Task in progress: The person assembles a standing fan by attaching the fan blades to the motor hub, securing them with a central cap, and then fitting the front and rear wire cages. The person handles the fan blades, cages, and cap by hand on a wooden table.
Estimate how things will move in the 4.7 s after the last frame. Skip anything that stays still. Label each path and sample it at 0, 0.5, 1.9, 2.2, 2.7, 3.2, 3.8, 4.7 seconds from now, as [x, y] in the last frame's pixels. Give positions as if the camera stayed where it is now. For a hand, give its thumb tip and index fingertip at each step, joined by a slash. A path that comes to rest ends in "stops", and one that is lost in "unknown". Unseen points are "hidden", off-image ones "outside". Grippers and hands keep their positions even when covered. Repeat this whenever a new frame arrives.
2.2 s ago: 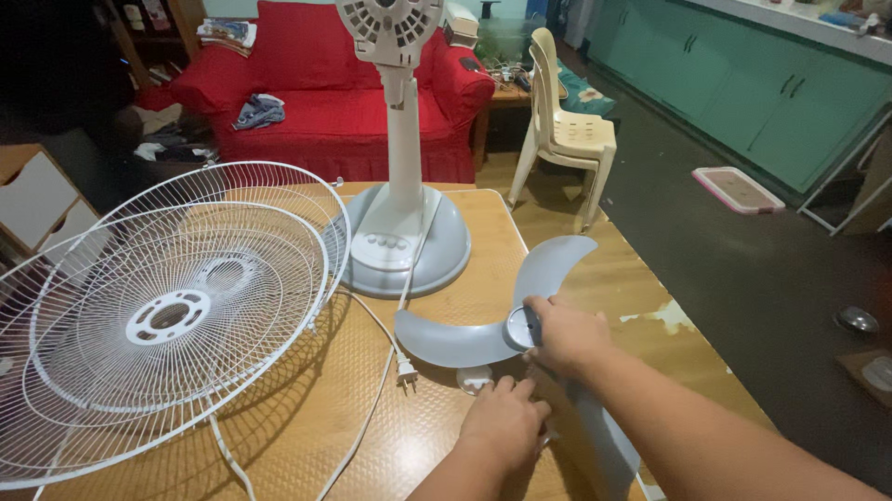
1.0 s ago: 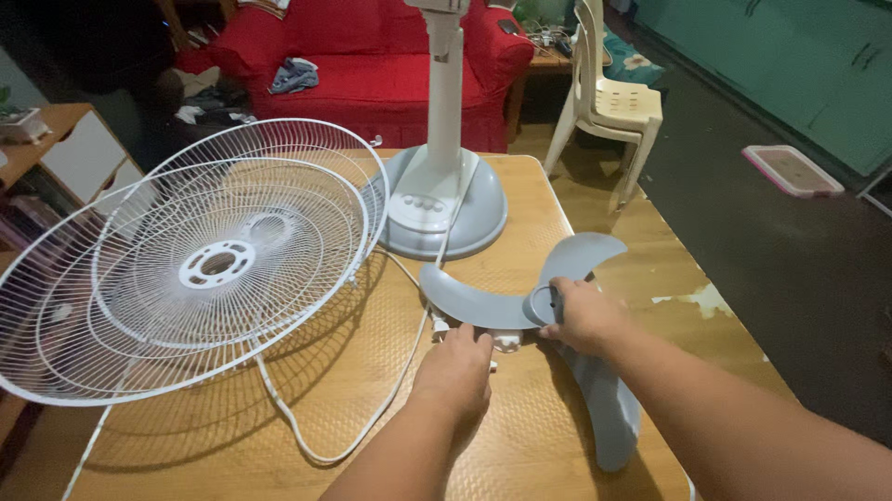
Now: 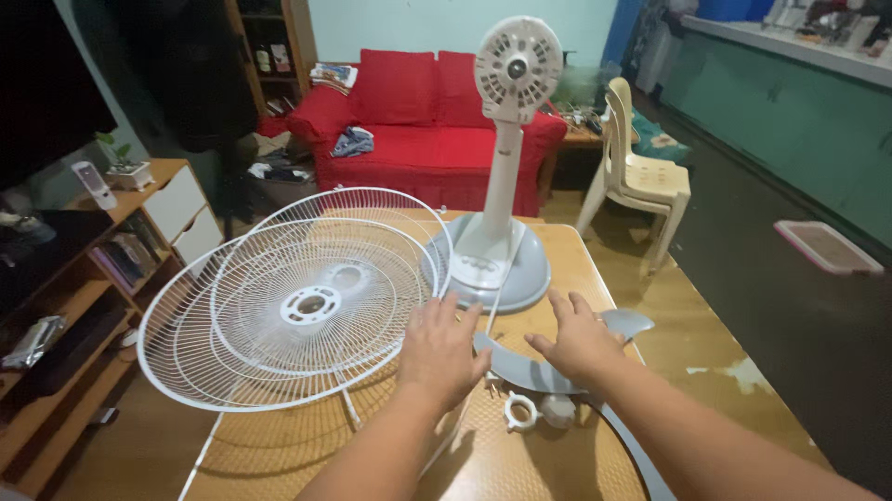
white rear wire cage with slotted hub: [311, 305] [311, 305] [311, 305] [311, 305] [312, 326] [317, 324] [329, 233] [447, 88]
left hand: [487, 351]/[474, 305] [379, 323]/[365, 274] [264, 342]/[242, 297] [220, 352]/[200, 306] [170, 358]/[142, 325] [146, 362]/[124, 352] [120, 252]/[107, 273] [220, 56]/[221, 73]
right hand: [526, 341]/[553, 288] [431, 328]/[455, 263] [406, 335]/[425, 280] [406, 339]/[426, 283] [412, 328]/[422, 285] [420, 310]/[431, 280] [428, 256]/[455, 211] [458, 127]/[476, 69]

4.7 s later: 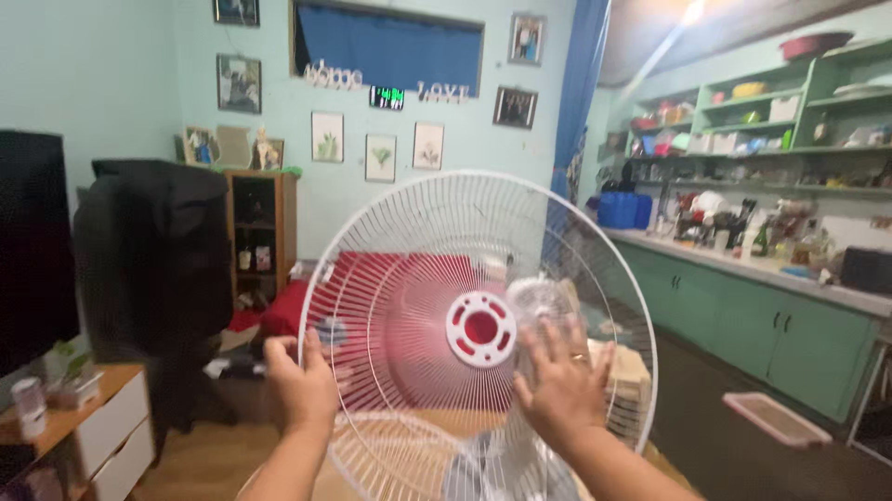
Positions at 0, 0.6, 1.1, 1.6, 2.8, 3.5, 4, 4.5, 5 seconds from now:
white rear wire cage with slotted hub: [481, 328] [516, 332] [516, 336] [522, 348] [522, 344] [521, 339] [520, 328] [520, 327] [523, 316]
left hand: [313, 330]/[307, 342] [367, 327]/[363, 339] unknown
right hand: [518, 380]/[527, 330] [522, 350]/[531, 312] [520, 351]/[543, 316] [520, 361]/[536, 317] [520, 349]/[522, 315] [521, 347]/[522, 310] [521, 350]/[523, 310] [519, 345]/[521, 306] [523, 336]/[522, 299]

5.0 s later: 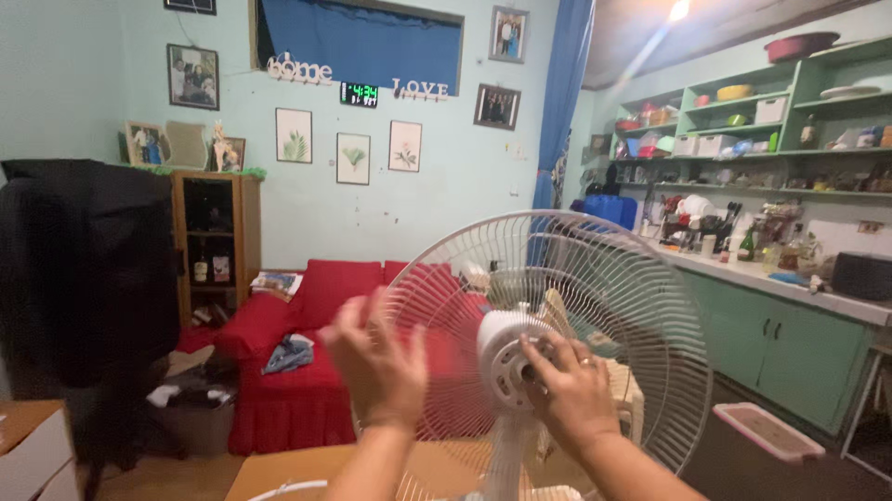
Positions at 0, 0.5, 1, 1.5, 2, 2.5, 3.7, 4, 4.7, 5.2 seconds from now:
left hand: [422, 337]/[391, 305] [497, 406]/[503, 356] [497, 386]/[500, 352] [488, 373]/[491, 349] [479, 354]/[475, 312] [408, 287]/[389, 291] [406, 285]/[388, 288] [405, 287]/[387, 295] [404, 287]/[392, 302] [408, 291]/[393, 304]
right hand: [525, 391]/[523, 345] [533, 406]/[523, 345] [549, 367]/[531, 340] [557, 377]/[542, 329] [585, 357]/[608, 312] [658, 305]/[667, 272] [595, 319]/[598, 278] [551, 374]/[558, 371] [537, 376]/[545, 364] [529, 375]/[541, 361]

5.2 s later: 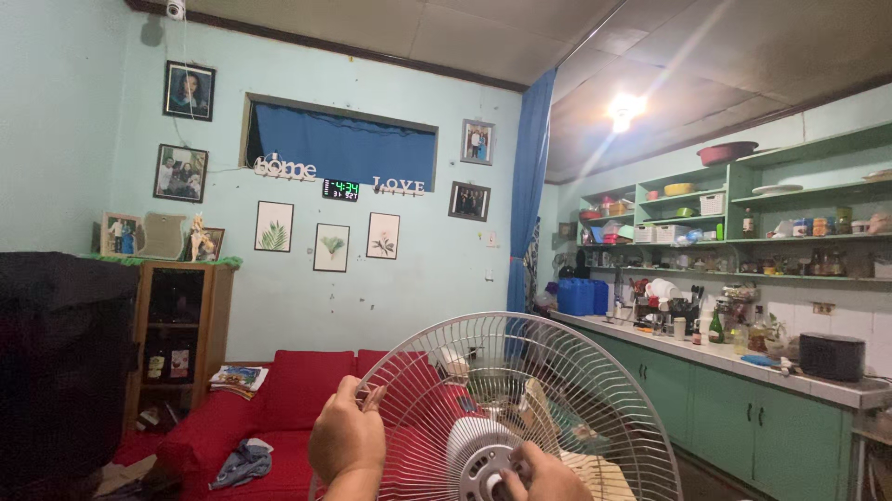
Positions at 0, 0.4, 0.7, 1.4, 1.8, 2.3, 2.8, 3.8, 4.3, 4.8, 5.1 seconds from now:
white rear wire cage with slotted hub: [498, 479] [493, 485] [492, 490] stops
left hand: [379, 389]/[363, 403] [378, 397]/[351, 396] [387, 407]/[347, 372] [430, 473]/[442, 427] outside/[486, 477] outside/[485, 491] outside/[483, 494] outside/[467, 466] [443, 487]/[457, 450] [453, 492]/[462, 460] outside/[476, 481]
right hand: [505, 476]/[517, 459] [496, 478]/[512, 453] [496, 481]/[513, 459] [513, 496]/[512, 463] [518, 496]/[521, 471] outside/[517, 483] outside/[513, 490] outside/[518, 487] outside/[517, 482] outside/[521, 466] outside

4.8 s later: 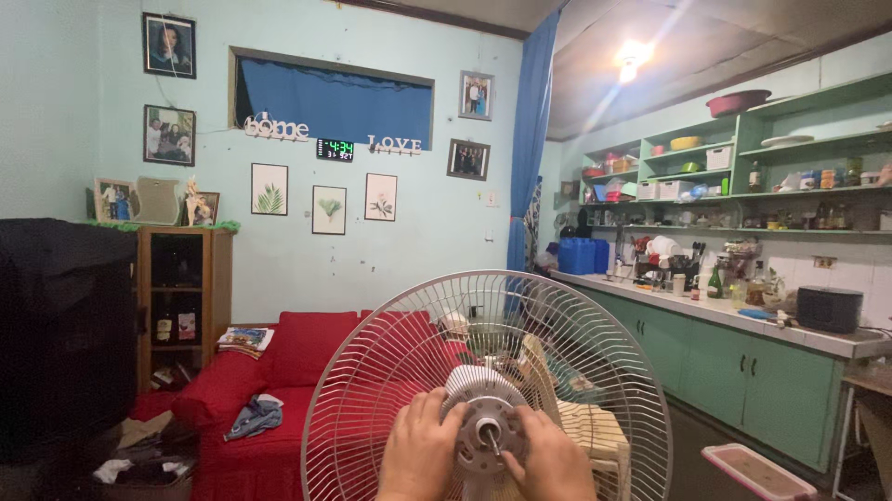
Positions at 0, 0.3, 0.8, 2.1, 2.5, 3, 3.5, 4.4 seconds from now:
white rear wire cage with slotted hub: [486, 430] [491, 429] [497, 455] stops
left hand: [450, 429]/[459, 400] [462, 448]/[473, 419] outside outside outside outside outside outside
right hand: [506, 454]/[517, 406] [520, 469]/[529, 439] outside outside outside outside outside outside

